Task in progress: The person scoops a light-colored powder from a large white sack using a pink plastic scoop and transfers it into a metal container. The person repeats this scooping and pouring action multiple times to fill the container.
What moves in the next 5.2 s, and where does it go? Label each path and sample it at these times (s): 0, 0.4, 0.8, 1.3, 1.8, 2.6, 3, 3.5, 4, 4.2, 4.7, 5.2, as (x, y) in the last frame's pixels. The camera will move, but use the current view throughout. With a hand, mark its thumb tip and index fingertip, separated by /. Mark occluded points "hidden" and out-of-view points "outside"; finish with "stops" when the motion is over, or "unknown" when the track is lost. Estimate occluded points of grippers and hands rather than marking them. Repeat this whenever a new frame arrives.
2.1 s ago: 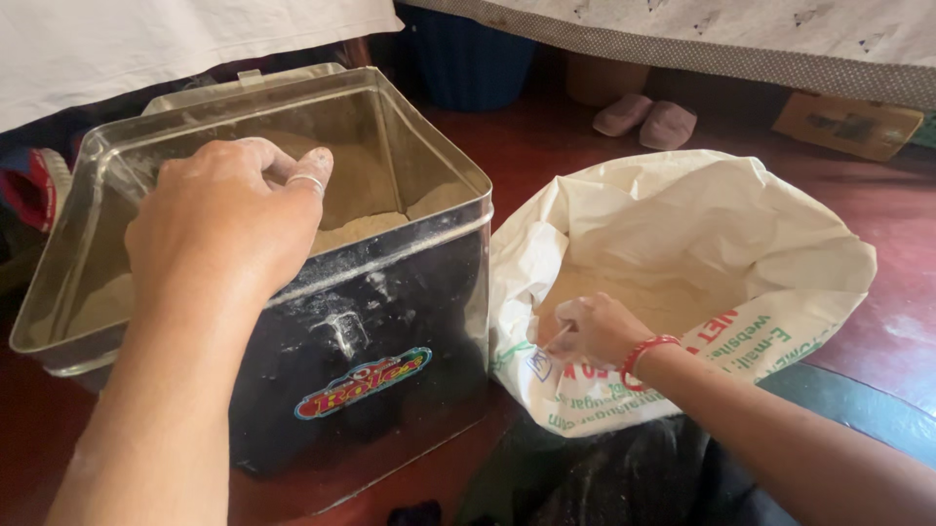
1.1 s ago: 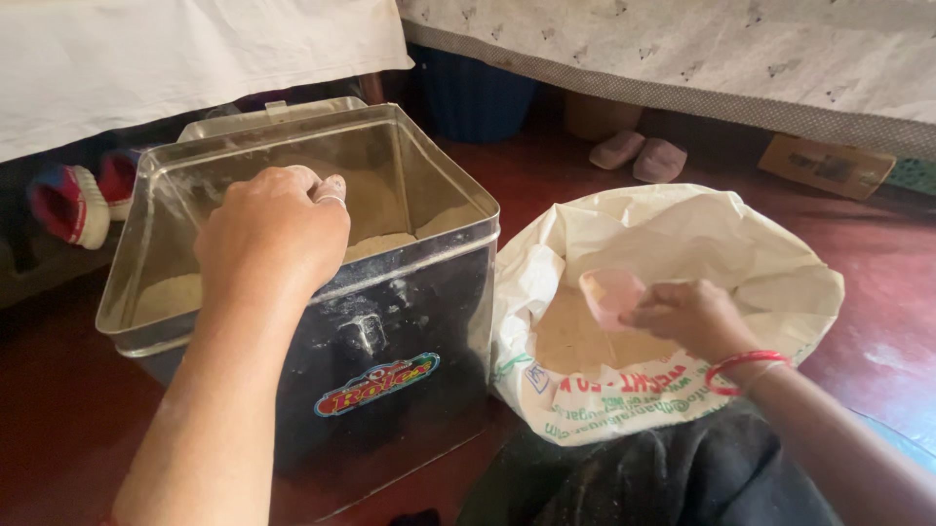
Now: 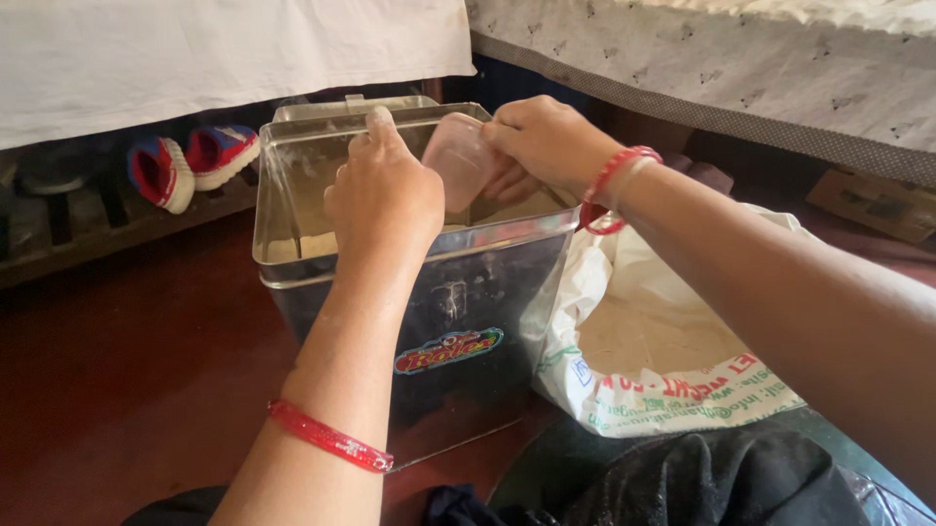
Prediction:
pink plastic scoop: (459, 159) (440, 159) (439, 165) (429, 150) (433, 191) (655, 135) (699, 301) (663, 338) (626, 324) (614, 330) (633, 320) (706, 254)
left hand: (404, 166)/(367, 107) (418, 130)/(387, 97) (429, 143)/(389, 118) (413, 150)/(370, 114) (412, 137)/(355, 94) (426, 109)/(354, 87) (432, 109)/(362, 87) (443, 116)/(372, 92) (448, 115)/(377, 91) (446, 115)/(373, 91) (440, 119)/(370, 96) (437, 123)/(372, 105)
right hand: (486, 128)/(489, 158) (465, 152)/(445, 171) (463, 160)/(443, 179) (457, 135)/(447, 155) (440, 161)/(449, 165) (684, 146)/(679, 159) (691, 286)/(695, 286) (659, 340)/(660, 336) (631, 325)/(636, 326) (619, 340)/(621, 354) (646, 337)/(652, 337) (731, 267)/(736, 275)

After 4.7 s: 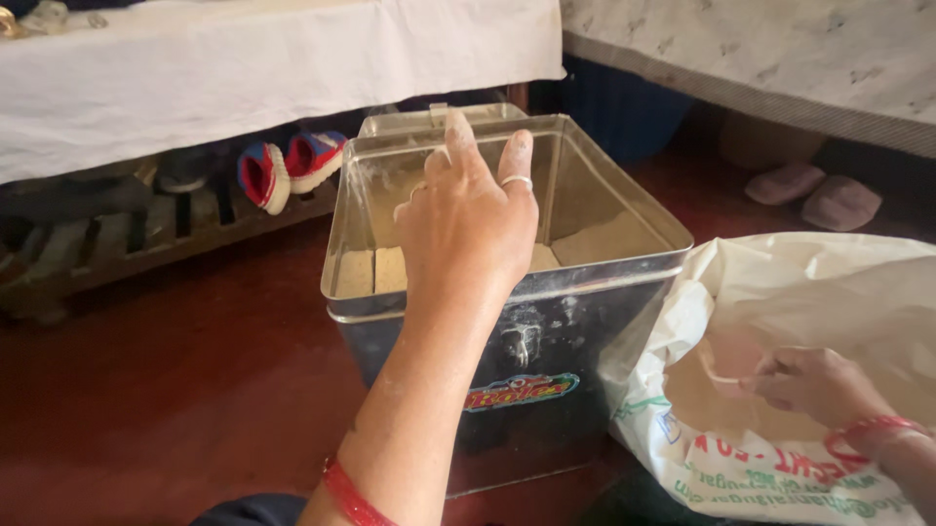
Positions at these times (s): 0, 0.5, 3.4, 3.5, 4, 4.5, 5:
pink plastic scoop: (737, 359) (848, 294) (800, 352) (785, 364) (796, 394) (836, 400) (767, 330)
large white printed sack: (790, 377) (790, 377) (790, 377) (790, 377) (855, 349) (894, 351) (893, 367)
left hand: (519, 139)/(444, 113) (516, 143)/(446, 122) (831, 296)/(805, 283) (818, 327)/(815, 295) (681, 331)/(685, 297) (742, 276)/(751, 241) (699, 346)/(715, 275)
right hand: (753, 381)/(760, 382) (886, 314)/(892, 324) (835, 356)/(841, 356) (820, 360)/(827, 359) (823, 391)/(828, 390) (847, 387)/(860, 392) (759, 338)/(764, 319)

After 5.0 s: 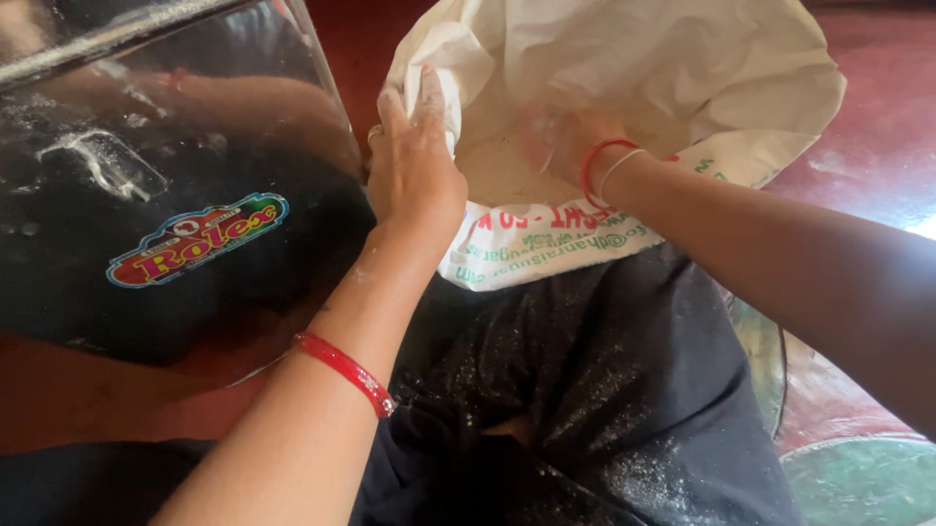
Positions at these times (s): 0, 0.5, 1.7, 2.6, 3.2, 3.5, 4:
pink plastic scoop: (543, 134) (529, 167) outside outside outside outside (481, 29)
large white printed sack: (607, 131) (587, 124) (250, 119) stops
left hand: (437, 165)/(430, 67) (470, 168)/(459, 67) outside outside outside outside outside
right hand: (534, 146)/(540, 124) (534, 188)/(549, 169) outside outside/(40, 33) outside outside (518, 2)/(525, 24)

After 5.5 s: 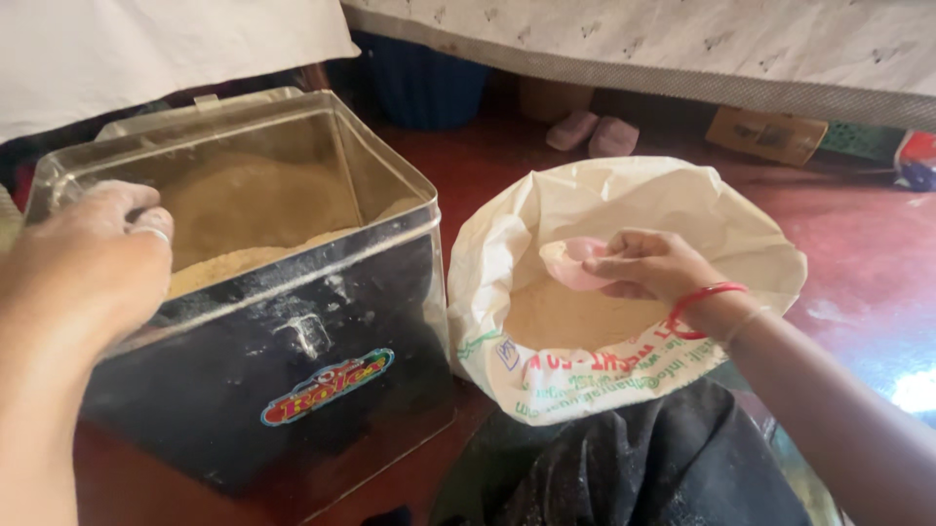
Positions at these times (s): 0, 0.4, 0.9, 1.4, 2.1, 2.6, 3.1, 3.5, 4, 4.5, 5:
pink plastic scoop: (578, 263) (564, 120) (296, 138) (221, 155) (248, 112) (409, 80) (591, 292) (559, 316) (532, 323) (571, 299) (623, 230)
left hand: (158, 211)/(141, 191) (167, 224)/(144, 195) (158, 231)/(136, 200) (157, 224)/(139, 200) (161, 230)/(142, 210) (157, 226)/(146, 206) (152, 217)/(142, 201) (158, 216)/(148, 201) (156, 217)/(149, 204) (155, 216)/(151, 206) (146, 220)/(146, 209)
right hand: (595, 262)/(599, 261) (600, 115)/(603, 125) (314, 177)/(318, 137) (275, 225)/(247, 216) (322, 159)/(294, 172) (458, 91)/(449, 69) (622, 270)/(603, 253) (553, 316)/(548, 293) (539, 312)/(531, 296) (606, 296)/(594, 282) (680, 235)/(664, 217)

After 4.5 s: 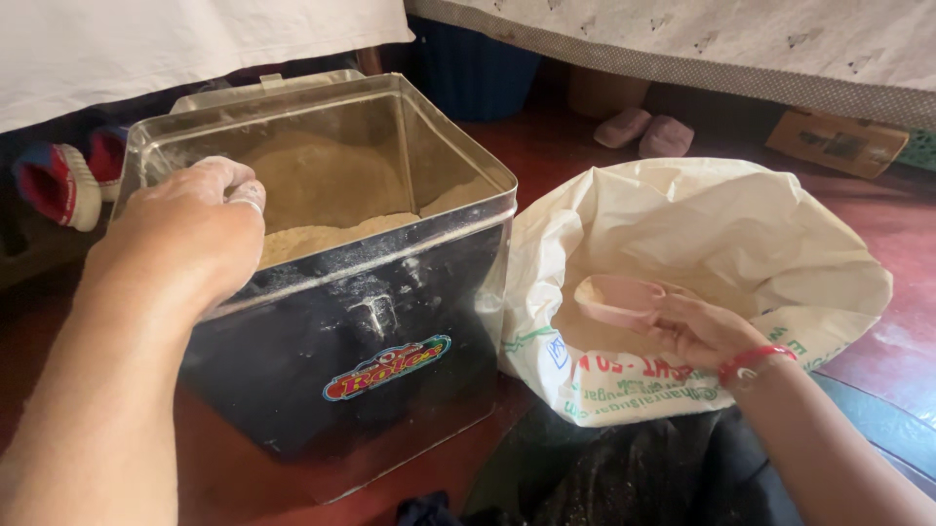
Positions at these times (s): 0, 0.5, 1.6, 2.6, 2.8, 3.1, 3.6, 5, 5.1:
pink plastic scoop: (620, 301) (691, 233) (331, 136) (309, 139) (300, 144) (296, 159) (306, 158) (658, 87) (703, 164)
left hand: (248, 188)/(239, 178) (240, 191)/(236, 181) (222, 202)/(225, 194) (224, 207)/(221, 163) (230, 207)/(224, 159) (241, 209)/(218, 146) (238, 212)/(215, 148) (257, 187)/(227, 160) (266, 196)/(252, 183)
right hand: (658, 300)/(644, 285) (757, 242)/(737, 223) (358, 140)/(330, 87) (338, 189)/(257, 130) (328, 196)/(251, 138) (317, 207)/(253, 156) (316, 200)/(258, 160) (740, 118)/(726, 63) (759, 186)/(745, 139)

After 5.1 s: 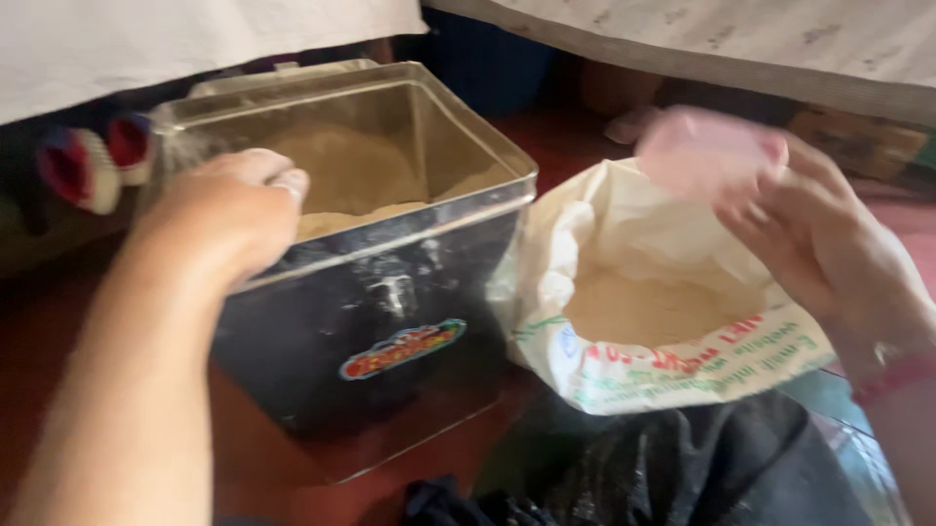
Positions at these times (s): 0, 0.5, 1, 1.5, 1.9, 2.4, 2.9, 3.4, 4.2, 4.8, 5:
pink plastic scoop: (708, 156) (612, 285) (586, 318) (629, 287) (698, 258) (598, 44) (356, 111) (342, 151) (333, 158) (506, 27) (679, 123)
left hand: (293, 172)/(278, 160) (287, 175)/(277, 170) (284, 167)/(275, 167) (278, 167)/(270, 169) (276, 170)/(274, 175) (279, 178)/(279, 184) (278, 183)/(260, 160) (262, 182)/(232, 136) (254, 180)/(197, 90) (258, 168)/(186, 87) (257, 166)/(186, 87)
right hand: (760, 178)/(749, 134) (620, 288)/(616, 264) (591, 316)/(581, 296) (668, 287)/(656, 277) (760, 261)/(752, 244) (697, 23)/(665, 21) (373, 103)/(355, 57) (353, 193)/(306, 139) (345, 191)/(304, 158) (584, 36)/outside (745, 146)/(738, 115)

